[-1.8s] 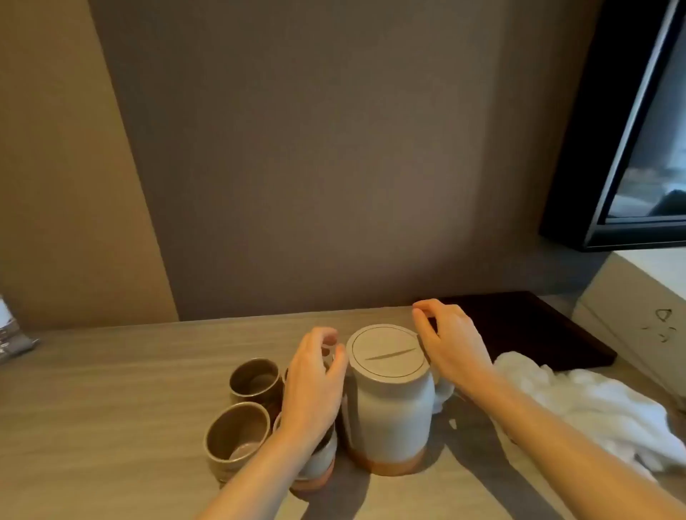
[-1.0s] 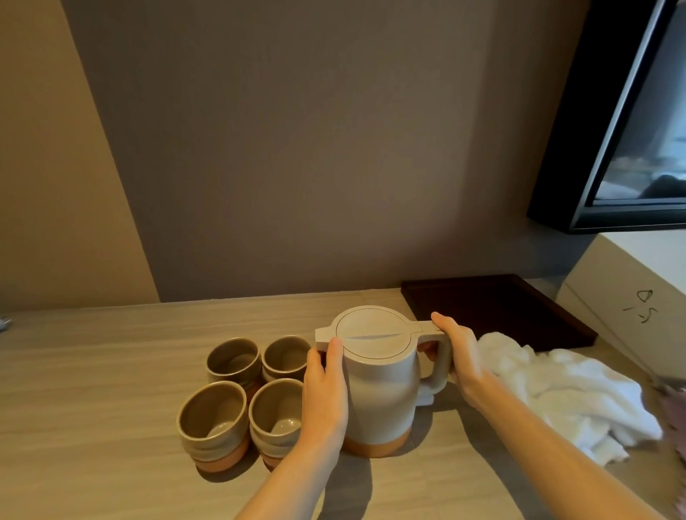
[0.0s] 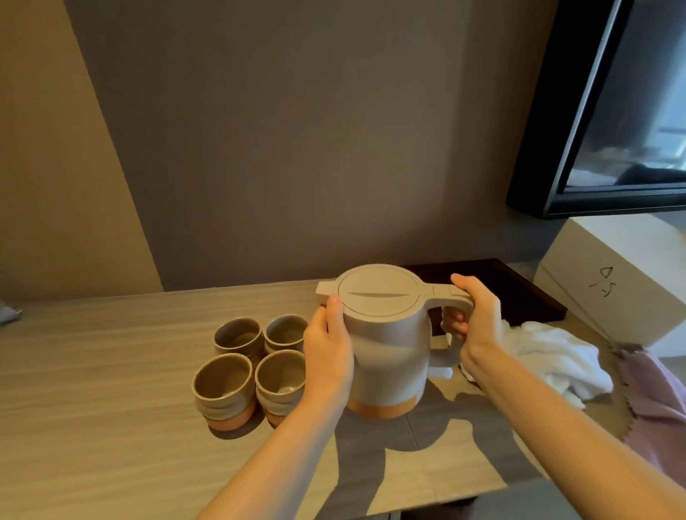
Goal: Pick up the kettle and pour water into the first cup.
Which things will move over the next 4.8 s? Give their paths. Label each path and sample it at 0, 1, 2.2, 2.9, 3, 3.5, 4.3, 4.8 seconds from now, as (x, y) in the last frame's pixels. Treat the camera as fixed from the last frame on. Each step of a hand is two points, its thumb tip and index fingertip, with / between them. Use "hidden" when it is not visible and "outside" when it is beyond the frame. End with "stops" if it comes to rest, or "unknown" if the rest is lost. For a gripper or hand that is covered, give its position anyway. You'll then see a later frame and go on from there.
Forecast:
beige kettle with orange base: (384, 345) (365, 350) (371, 354) (369, 363) (371, 365) (373, 368) (374, 371) (378, 366)
ceramic cup with orange base: (282, 385) (286, 386) (271, 343) (271, 342) (271, 342) (275, 347) (277, 353) (282, 354)
left hand: (331, 293)/(355, 302) (308, 392)/(268, 355) (303, 342)/(255, 307) (308, 363)/(270, 308) (308, 364)/(269, 306) (316, 369)/(278, 312) (315, 377)/(280, 321) (320, 375)/(281, 320)
right hand: (452, 277)/(450, 301) (436, 267)/(432, 290) (435, 266)/(432, 291) (420, 271)/(418, 297) (418, 271)/(417, 300) (413, 268)/(411, 293) (406, 267)/(407, 292) (406, 264)/(409, 289)

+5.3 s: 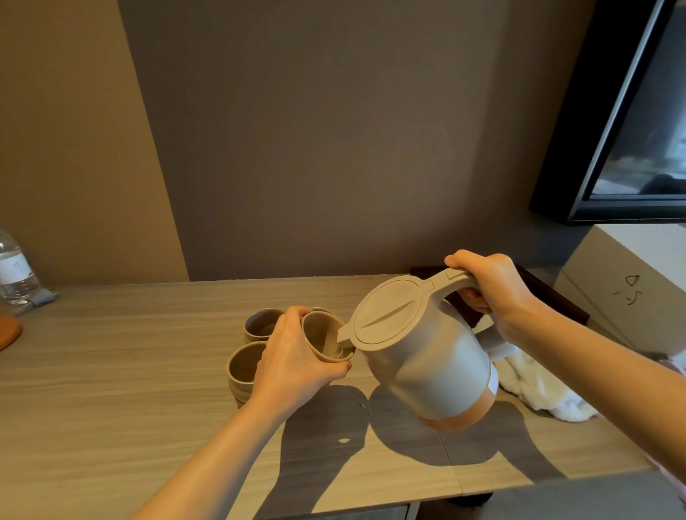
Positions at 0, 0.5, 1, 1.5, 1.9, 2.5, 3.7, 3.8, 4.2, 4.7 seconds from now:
ceramic cup with orange base: (322, 343) (324, 348) (328, 350) (331, 358) (332, 360) (331, 365) (329, 367) stops
left hand: (356, 363)/(317, 311) (357, 366)/(315, 313) (361, 366)/(316, 314) (364, 369)/(313, 321) (367, 372)/(316, 327) (364, 372)/(314, 332) (361, 369)/(310, 337) (360, 370)/(309, 339) (359, 367)/(304, 341) (353, 370)/(297, 344)
right hand: (444, 257)/(448, 281) (442, 255)/(448, 281) (442, 249)/(448, 277) (440, 252)/(447, 280) (439, 255)/(446, 284) (439, 261)/(445, 287) (466, 274)/(459, 295) (467, 274)/(462, 295) (467, 277)/(459, 299) (469, 280)/(463, 301)

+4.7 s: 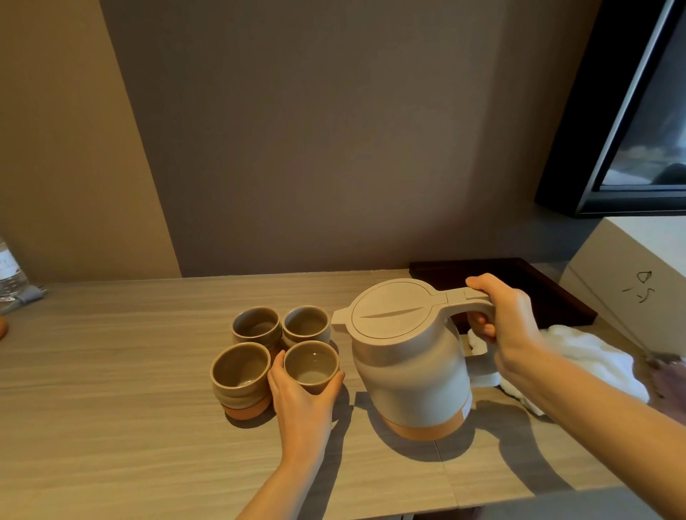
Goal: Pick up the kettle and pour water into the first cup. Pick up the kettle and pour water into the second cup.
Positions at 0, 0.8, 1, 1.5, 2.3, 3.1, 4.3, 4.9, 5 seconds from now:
beige kettle with orange base: (409, 361) (390, 369) (390, 371) (391, 371) (390, 364) (399, 382) (399, 384) (391, 387) (390, 387)
ceramic cup with orange base: (312, 374) (267, 408) stops
ceramic cup with orange base: (242, 381) (242, 381) (243, 380) (238, 378) (257, 368) (277, 368) (283, 383) (278, 390) (278, 390)
left hand: (344, 373)/(286, 346) (243, 384)/(232, 358) (260, 387)/(224, 355) (270, 383)/(222, 355) (295, 394)/(255, 327) (313, 407)/(274, 330) (320, 418)/(274, 349) (316, 423)/(269, 358) (314, 424)/(268, 359)
right hand: (467, 279)/(461, 302) (449, 279)/(443, 305) (446, 281)/(441, 306) (448, 282)/(444, 309) (444, 255)/(446, 290) (433, 261)/(435, 291) (405, 262)/(410, 296) (393, 267)/(399, 302) (391, 266)/(397, 302)

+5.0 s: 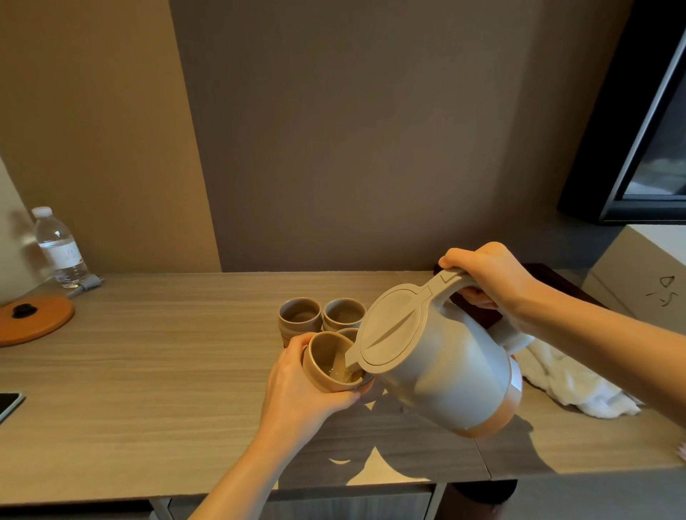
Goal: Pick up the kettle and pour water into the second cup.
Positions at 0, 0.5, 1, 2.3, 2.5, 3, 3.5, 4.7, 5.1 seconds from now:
beige kettle with orange base: (437, 360) (442, 361) (443, 357) (431, 359) (430, 358) (426, 358) (421, 352) (439, 342) (437, 343)
ceramic cup with orange base: (331, 365) (332, 369) (334, 369) (324, 378) (323, 378) (321, 376) (316, 364) (300, 355) (299, 360)
left hand: (366, 393)/(324, 336) (369, 395)/(324, 340) (372, 391)/(326, 339) (361, 400)/(316, 348) (361, 399)/(315, 346) (359, 395)/(311, 345) (352, 376)/(305, 333) (329, 365)/(285, 332) (328, 375)/(287, 339)
right hand: (439, 256)/(443, 288) (441, 256)/(445, 288) (437, 252)/(448, 283) (424, 256)/(441, 286) (424, 255)/(443, 285) (425, 252)/(441, 282) (445, 250)/(454, 277) (493, 261)/(488, 284) (489, 262)/(486, 290)

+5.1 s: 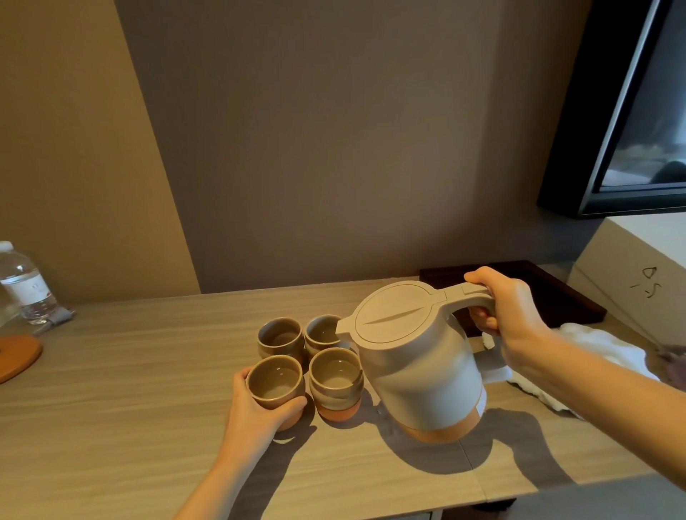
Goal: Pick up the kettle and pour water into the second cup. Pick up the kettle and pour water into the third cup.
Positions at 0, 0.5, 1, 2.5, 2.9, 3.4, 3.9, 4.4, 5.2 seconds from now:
beige kettle with orange base: (418, 362) (421, 362) (422, 348) (415, 323) (410, 335) (419, 360) (433, 369) (433, 378) (434, 371)
ceramic cup with orange base: (277, 390) (238, 403) stops
ceramic cup with orange base: (324, 333) (324, 333) (328, 331) (312, 303) (300, 342) (314, 377) (317, 367) (323, 370) (319, 376)
left hand: (309, 402)/(265, 365) (284, 349)/(274, 330) (343, 330)/(311, 317) (330, 288)/(294, 279) (335, 342)/(298, 310) (354, 397)/(304, 335) (353, 394)/(313, 328) (364, 404)/(324, 330) (362, 406)/(319, 336)
right hand: (466, 273)/(465, 303) (469, 275)/(465, 301) (467, 266)/(461, 289) (480, 243)/(471, 263) (474, 241)/(468, 268) (461, 247)/(460, 275) (459, 255)/(462, 284) (444, 264)/(452, 298) (430, 253)/(437, 284)

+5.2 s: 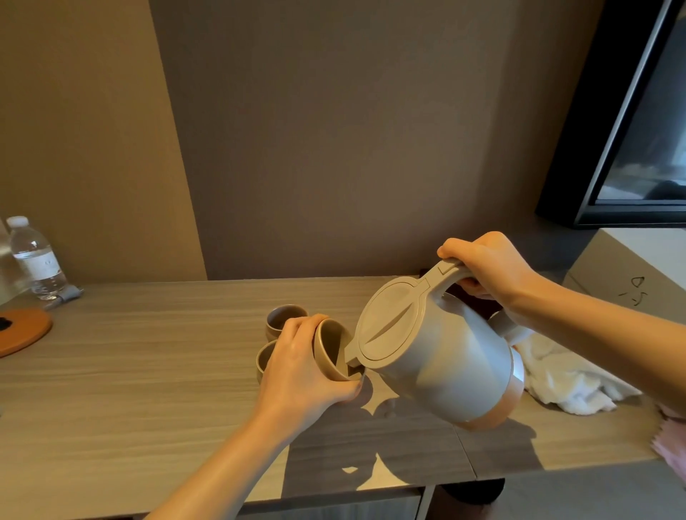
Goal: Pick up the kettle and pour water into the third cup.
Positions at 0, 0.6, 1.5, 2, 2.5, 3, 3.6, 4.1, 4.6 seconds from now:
ceramic cup with orange base: (330, 354) (325, 361) (328, 372) (328, 379) (332, 381) (335, 385) stops
left hand: (368, 383)/(331, 318) (368, 392)/(326, 328) (369, 398)/(321, 343) (373, 399)/(323, 348) (373, 399)/(326, 352) (373, 404)/(329, 357) (372, 406)/(326, 354) (372, 409)/(327, 359) (373, 412)/(328, 361)
right hand: (439, 245)/(444, 274) (430, 244)/(435, 276) (418, 250)/(440, 285) (418, 252)/(441, 287) (419, 251)/(440, 288) (420, 252)/(442, 289) (415, 250)/(432, 288) (411, 254)/(428, 289) (410, 259)/(429, 289)

